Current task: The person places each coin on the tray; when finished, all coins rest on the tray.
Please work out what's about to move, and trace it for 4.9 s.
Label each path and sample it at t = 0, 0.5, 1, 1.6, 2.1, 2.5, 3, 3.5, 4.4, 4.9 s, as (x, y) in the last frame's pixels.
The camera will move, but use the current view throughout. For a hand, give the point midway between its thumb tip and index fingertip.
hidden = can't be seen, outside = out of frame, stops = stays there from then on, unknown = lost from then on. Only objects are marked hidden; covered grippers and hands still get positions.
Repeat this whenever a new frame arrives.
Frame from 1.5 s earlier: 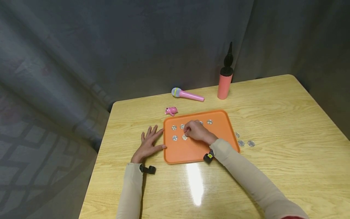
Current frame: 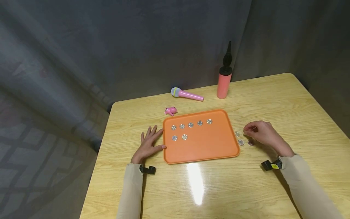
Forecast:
silver coin: (251, 143) (251, 141) (251, 142) (251, 142) (252, 143) (250, 140) (236, 132) (218, 131) (195, 134) (193, 135)
right hand: (248, 132) (251, 143) (252, 144) (253, 143) (254, 144) (254, 140) (240, 132) (221, 129) (196, 134) (193, 136)

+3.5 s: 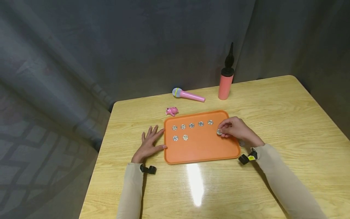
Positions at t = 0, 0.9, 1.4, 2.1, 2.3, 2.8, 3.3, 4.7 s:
silver coin: (219, 131) (196, 134) stops
right hand: (222, 130) (197, 135) (194, 136) (195, 136) (199, 132) (219, 125) (236, 128) (244, 130)

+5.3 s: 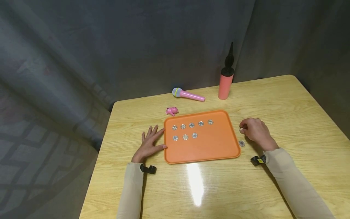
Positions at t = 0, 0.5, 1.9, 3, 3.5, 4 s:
silver coin: (242, 130) (243, 129) (230, 124) (205, 132) stops
right hand: (244, 130) (244, 131) (233, 123) (207, 132) (206, 134) (209, 129)

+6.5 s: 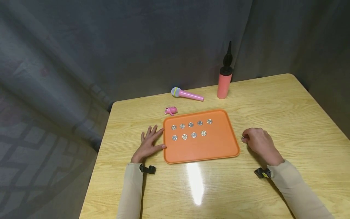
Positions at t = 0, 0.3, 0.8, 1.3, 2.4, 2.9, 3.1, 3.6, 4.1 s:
silver coin: (243, 139) (244, 139) (244, 139) (243, 135) hidden (238, 129) (232, 129) (219, 130) hidden
right hand: (249, 141) (250, 141) (249, 140) (248, 135) (248, 136) (242, 128) (237, 127) (223, 129) unknown

